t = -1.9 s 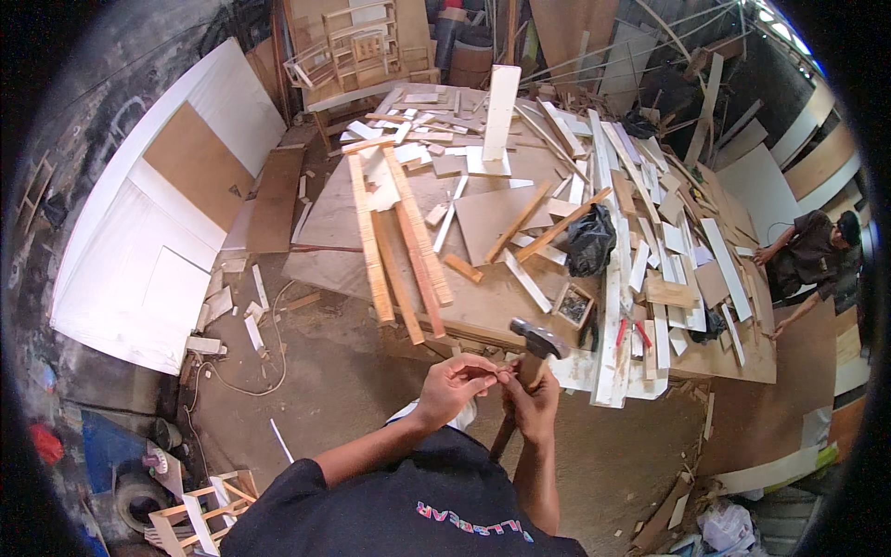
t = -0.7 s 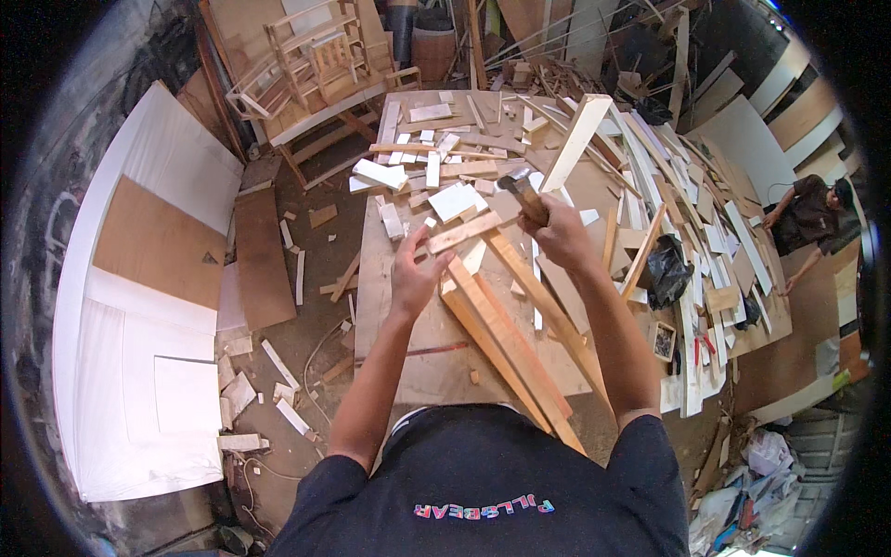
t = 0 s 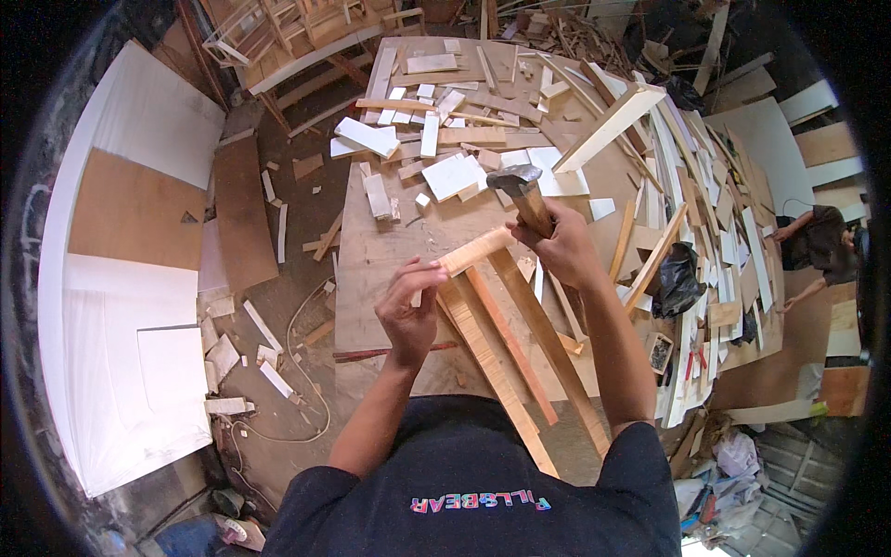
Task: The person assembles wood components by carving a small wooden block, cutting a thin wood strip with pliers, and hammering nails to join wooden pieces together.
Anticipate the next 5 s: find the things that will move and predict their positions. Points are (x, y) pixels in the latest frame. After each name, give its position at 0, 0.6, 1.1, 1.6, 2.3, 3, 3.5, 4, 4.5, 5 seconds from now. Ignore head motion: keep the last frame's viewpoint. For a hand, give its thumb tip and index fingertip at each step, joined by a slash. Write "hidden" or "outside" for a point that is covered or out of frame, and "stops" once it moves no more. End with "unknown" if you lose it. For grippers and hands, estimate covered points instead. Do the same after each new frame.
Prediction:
claw hammer with wooden handle: (530, 205) (529, 214) (532, 210) (533, 211) (534, 233) (461, 246) (466, 252) (462, 251) stops
four-legged wooden frame: (512, 331) (502, 335) (503, 334) (500, 333) (487, 339) (506, 344) (494, 340) stops
left hand: (437, 279)/(438, 271) (445, 290)/(425, 259) (449, 289)/(433, 262) (449, 289)/(435, 263) (431, 282)/(418, 251) (456, 279)/(443, 246) (458, 283)/(443, 250) (455, 281)/(445, 251) (453, 282)/(444, 257) (455, 282)/(449, 260)
right hand: (513, 230)/(523, 219) (511, 242)/(522, 234) (514, 240)/(525, 229) (515, 239)/(526, 227) (507, 262)/(526, 241) (456, 259)/(464, 241) (459, 270)/(463, 248) (449, 268)/(464, 251) stops

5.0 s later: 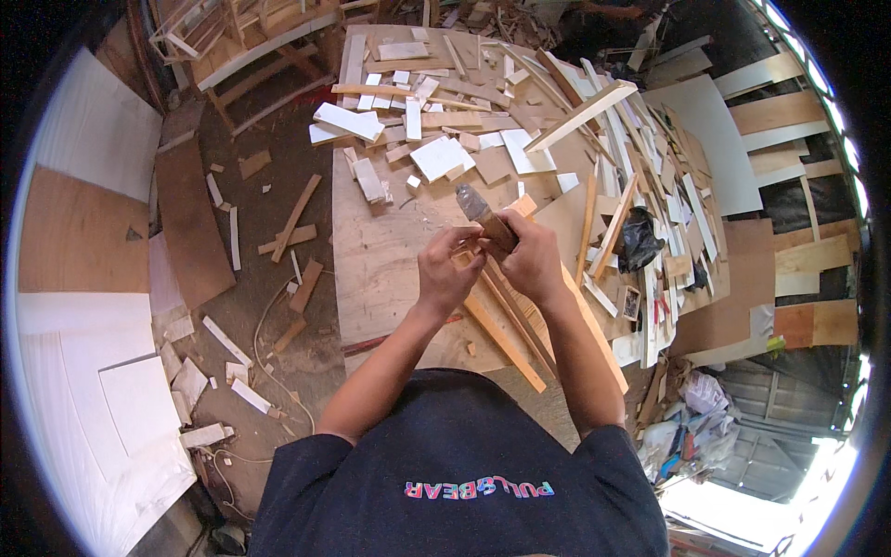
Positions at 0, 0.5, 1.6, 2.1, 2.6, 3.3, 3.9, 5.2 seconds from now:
claw hammer with wooden handle: (491, 224) (515, 235) (502, 214) (499, 217) (493, 224) (498, 218) (551, 239) (526, 233)
right hand: (485, 240)/(494, 221) (506, 254)/(518, 235) (496, 230)/(508, 213) (492, 231)/(505, 214) (496, 237)/(504, 218) (494, 235)/(507, 213) (534, 256)/(546, 241) (537, 244)/(546, 230)

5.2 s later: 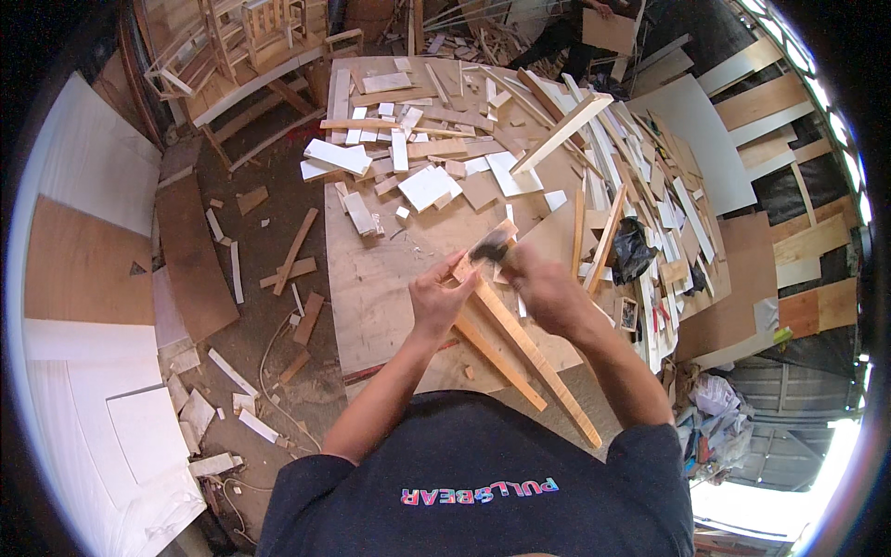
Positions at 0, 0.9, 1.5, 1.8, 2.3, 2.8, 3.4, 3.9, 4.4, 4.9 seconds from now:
claw hammer with wooden handle: (507, 256) (510, 260) (506, 261) (509, 260) (508, 244) (497, 262) (585, 349) (596, 412) (610, 385) (605, 363)
left hand: (475, 273)/(461, 251) (474, 273)/(460, 251) (474, 274)/(462, 251) (475, 274)/(461, 250) (474, 275)/(461, 249) (475, 279)/(460, 252) (489, 252)/(480, 230) (491, 238)/(471, 233) (477, 233)/(463, 225) (477, 235)/(467, 224)
right hand: (518, 266)/(526, 251) (514, 272)/(525, 257) (513, 270)/(526, 254) (511, 272)/(521, 256) (509, 261)/(521, 247) (496, 278)/(510, 262) (572, 359)/(586, 343) (583, 421)/(592, 409) (601, 397)/(608, 378) (597, 375)/(598, 366)

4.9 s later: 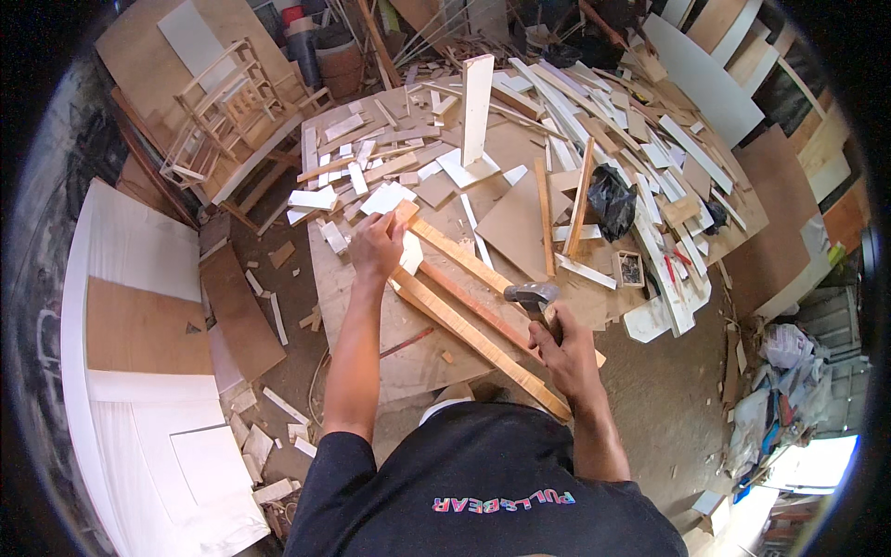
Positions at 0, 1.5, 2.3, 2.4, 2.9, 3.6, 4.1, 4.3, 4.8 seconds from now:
claw hammer with wooden handle: (543, 313) (666, 306) (658, 283) (656, 283) (656, 285) (657, 284) (657, 284) (660, 286) (650, 301)
four-legged wooden frame: (476, 299) (466, 326) stops
left hand: (403, 225)/(394, 218) (626, 289)/(625, 286) (623, 288)/(622, 280) (628, 287)/(628, 278) (628, 282)/(627, 278) (624, 273)/(620, 273) (621, 273)/(617, 272) (621, 270)/(616, 269) (619, 281)/(620, 274)
right hand: (532, 328)/(540, 320) (663, 310)/(665, 305) (657, 284)/(655, 280) (656, 285)/(654, 281) (656, 288)/(655, 283) (656, 287)/(656, 282) (656, 289)/(656, 283) (659, 291)/(658, 285) (646, 300)/(644, 302)

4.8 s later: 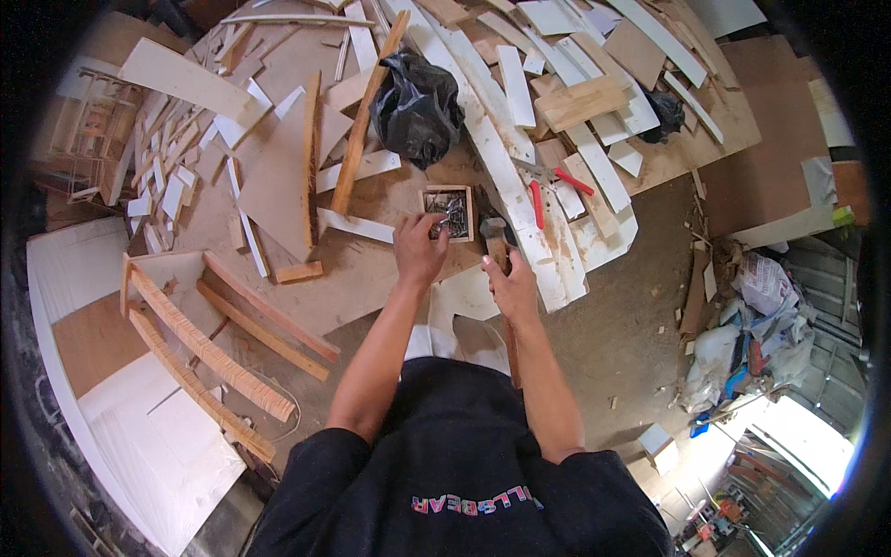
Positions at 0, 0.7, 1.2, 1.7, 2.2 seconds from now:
claw hammer with wooden handle: (498, 253) (503, 228) (500, 220) stops
right hand: (484, 258)/(495, 251) (495, 236)/(506, 226) (491, 228)/(501, 218) stops

